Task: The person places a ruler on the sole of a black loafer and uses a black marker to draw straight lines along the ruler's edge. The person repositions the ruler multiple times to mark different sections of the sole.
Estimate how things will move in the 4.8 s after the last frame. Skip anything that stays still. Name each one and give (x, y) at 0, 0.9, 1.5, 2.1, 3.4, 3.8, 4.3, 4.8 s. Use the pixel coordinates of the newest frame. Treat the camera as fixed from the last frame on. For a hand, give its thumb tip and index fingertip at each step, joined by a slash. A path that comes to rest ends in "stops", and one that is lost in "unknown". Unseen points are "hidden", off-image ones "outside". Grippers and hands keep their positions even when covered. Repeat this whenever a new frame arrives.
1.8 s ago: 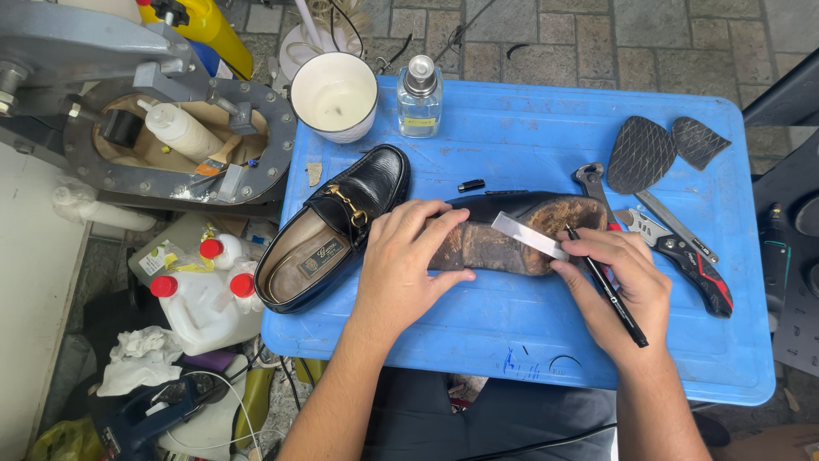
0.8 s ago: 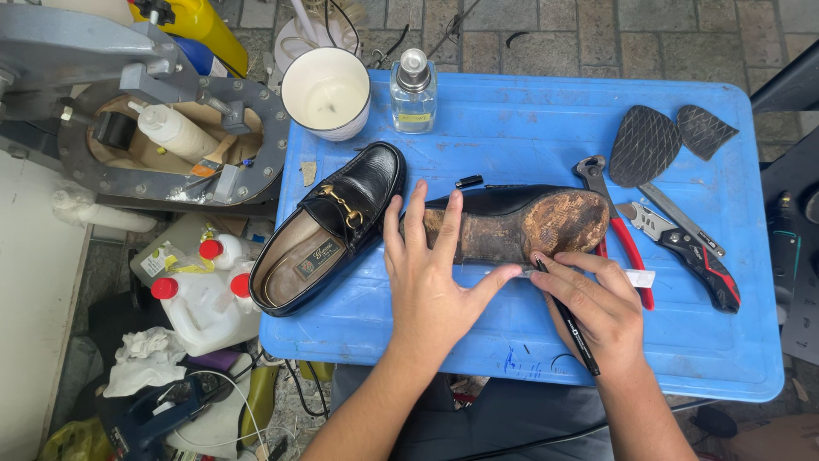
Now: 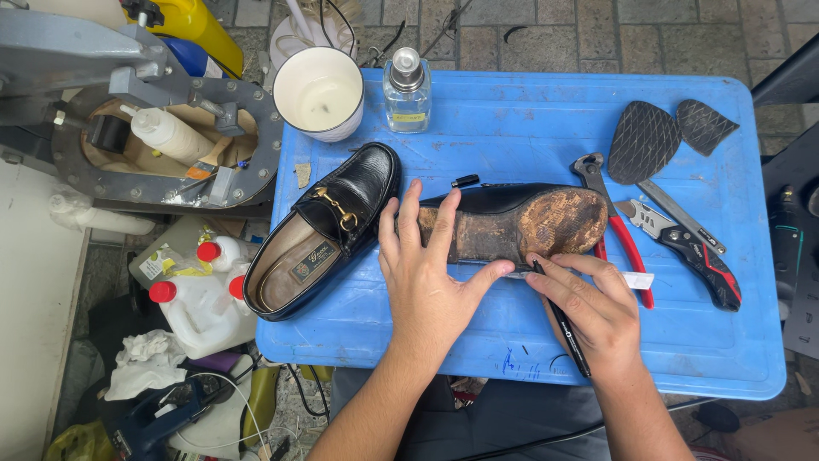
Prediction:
black marker: (563, 321) (611, 303) (595, 292) (587, 287) (583, 283) (582, 284) (608, 304) (615, 304)
right hand: (533, 286)/(534, 273) (559, 281)/(555, 259) (540, 281)/(541, 258) (536, 280)/(534, 255) (535, 278)/(533, 255) (534, 277)/(532, 254) (561, 278)/(554, 258) (561, 283)/(560, 259)

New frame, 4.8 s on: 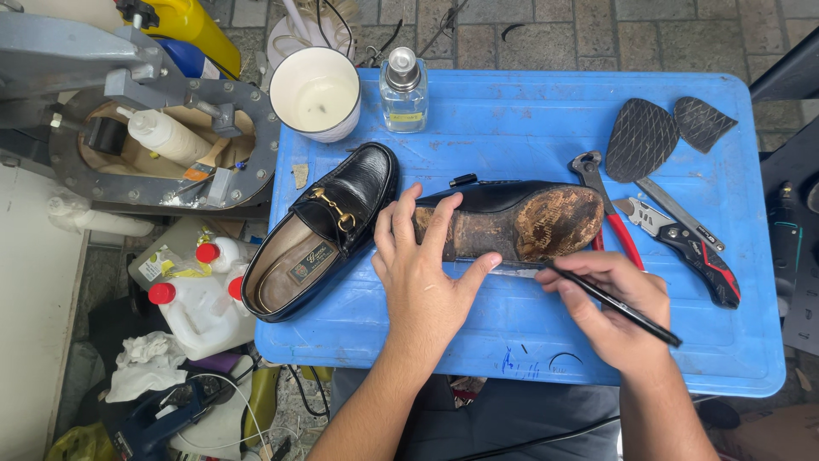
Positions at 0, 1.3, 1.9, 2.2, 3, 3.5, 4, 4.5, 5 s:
clear plastic ruler: (529, 273) (514, 272) (514, 272) (514, 271) (525, 276) (535, 256) (517, 248) (501, 244) (501, 244)
black marker: (613, 303) (580, 285) (580, 285) (582, 285) (574, 314) (587, 290) (549, 274) (570, 249) (568, 246)
right hand: (560, 283)/(558, 259) (536, 279)/(535, 256) (536, 278)/(535, 256) (537, 277)/(536, 255) (543, 297)/(538, 276) (529, 273)/(559, 245) (509, 258)/(533, 232) (527, 251)/(541, 211) (522, 251)/(538, 207)

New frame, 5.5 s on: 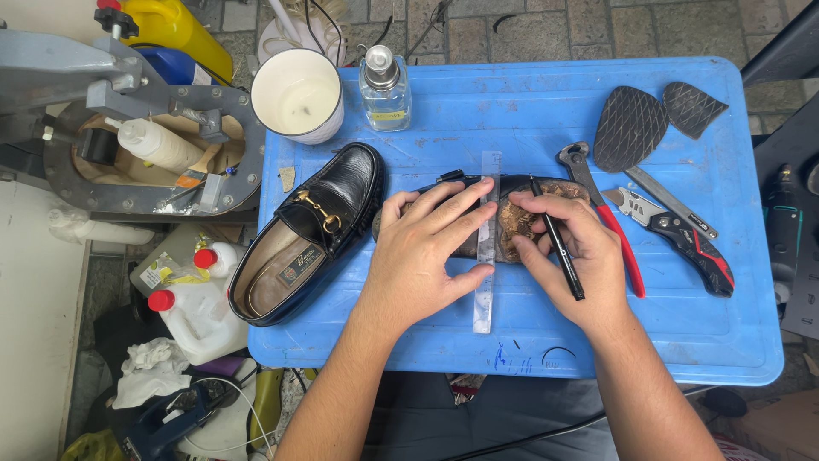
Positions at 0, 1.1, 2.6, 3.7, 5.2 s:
black loafer with worn brown sole: (484, 219) (483, 220) (483, 229) stops
clear plastic ruler: (486, 242) (486, 243) (519, 227) (525, 282) (516, 282)
black marker: (558, 238) (571, 231) (561, 281) (555, 309) (548, 309)
left hand: (487, 276)/(493, 208) (488, 276)/(491, 210) (453, 241)/(451, 224) (442, 290)/(435, 223) (448, 286)/(441, 221)
right hand: (517, 244)/(523, 202) (538, 225)/(541, 208) (530, 243)/(546, 228) (522, 295)/(532, 265) (515, 294)/(518, 265)

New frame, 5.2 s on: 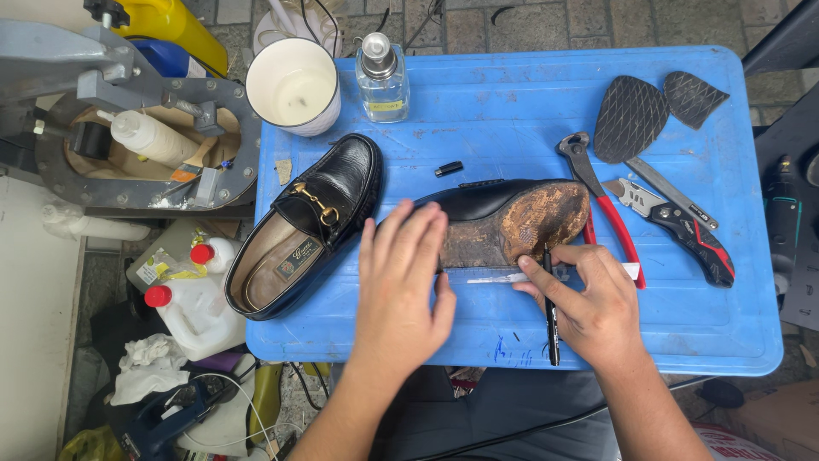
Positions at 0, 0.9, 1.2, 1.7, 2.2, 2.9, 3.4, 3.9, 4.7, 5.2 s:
black marker: (550, 305) (551, 304) (552, 305) (553, 304) (552, 301) (589, 284) (575, 279) (573, 278) (609, 318) (582, 313)
left hand: (449, 282)/(442, 216) (500, 271)/(468, 209) (498, 269)/(466, 208) (494, 269)/(467, 209) (490, 269)/(466, 211) (490, 269)/(468, 211) (490, 268)/(467, 210) (490, 268)/(467, 210) (489, 269)/(466, 210) (496, 272)/(454, 199)
right hand: (517, 290)/(520, 260) (516, 288)/(523, 257) (516, 288)/(523, 257) (517, 286)/(524, 255) (517, 287)/(526, 256) (528, 282)/(532, 261) (520, 279)/(519, 257) (520, 277)/(519, 255) (537, 282)/(532, 266) (533, 288)/(529, 272)

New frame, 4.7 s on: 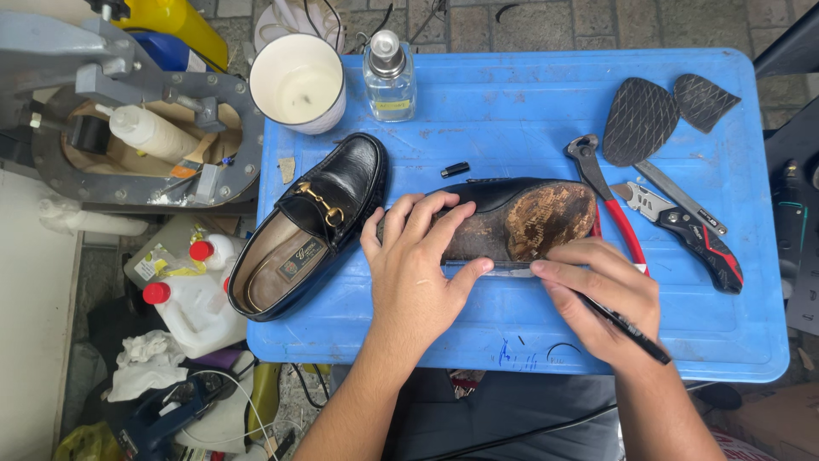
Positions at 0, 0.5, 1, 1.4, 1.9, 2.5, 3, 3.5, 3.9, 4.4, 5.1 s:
clear plastic ruler: (527, 271) (524, 268) (526, 262) (527, 260) (526, 259) (527, 259) (528, 258) (528, 258) (527, 258) (528, 258) (513, 257)
black marker: (614, 319) (586, 314) (584, 307) (583, 307) (582, 307) (584, 307) (584, 305) (583, 304) (582, 305) (581, 304) (585, 258)
left hand: (492, 268)/(470, 208) (500, 271)/(459, 197) (489, 258)/(463, 203) (488, 255)/(470, 212) stops
right hand: (541, 282)/(536, 266) (537, 287)/(534, 272) (542, 276)/(538, 262) (541, 273)/(539, 261) (539, 272)/(538, 260) (538, 269)/(541, 262) (538, 269)/(540, 261) (538, 268)/(540, 260) (536, 271)/(540, 261) (537, 270)/(540, 260) (533, 257)/(524, 237)

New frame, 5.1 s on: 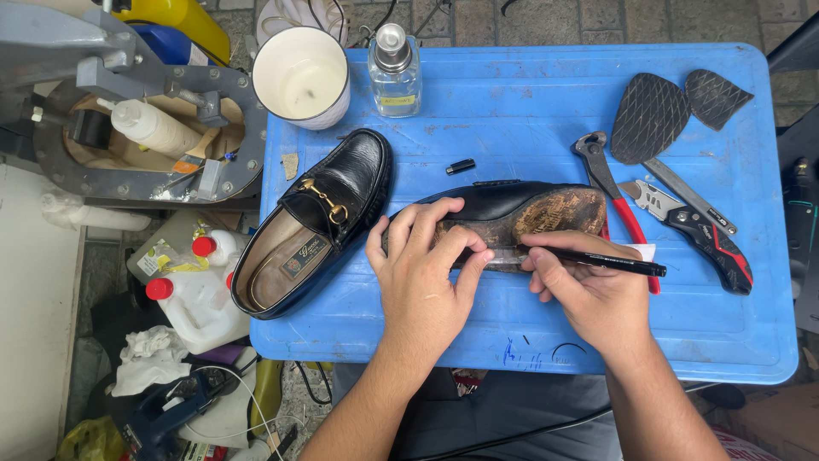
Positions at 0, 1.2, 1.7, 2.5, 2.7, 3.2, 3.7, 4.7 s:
clear plastic ruler: (517, 257) (531, 270) (524, 281) (510, 278) (527, 270) (535, 255) (531, 252) (545, 250)
black marker: (590, 259) (632, 266) (592, 264) (577, 329) (580, 325) (588, 311) (584, 308) (625, 300)
left hand: (490, 254)/(475, 255) (492, 260)/(477, 260) (490, 269)/(478, 259) (489, 267)/(462, 237) (494, 262)/(447, 211) (494, 250)/(461, 213) (490, 247)/(468, 238) (492, 245)/(474, 236)
right hand: (538, 257)/(528, 237) (557, 256)/(551, 236) (532, 261)/(531, 242) (527, 305)/(527, 279) (537, 296)/(536, 276) (547, 267)/(545, 252) (546, 261)/(542, 252) (573, 268)/(563, 246)

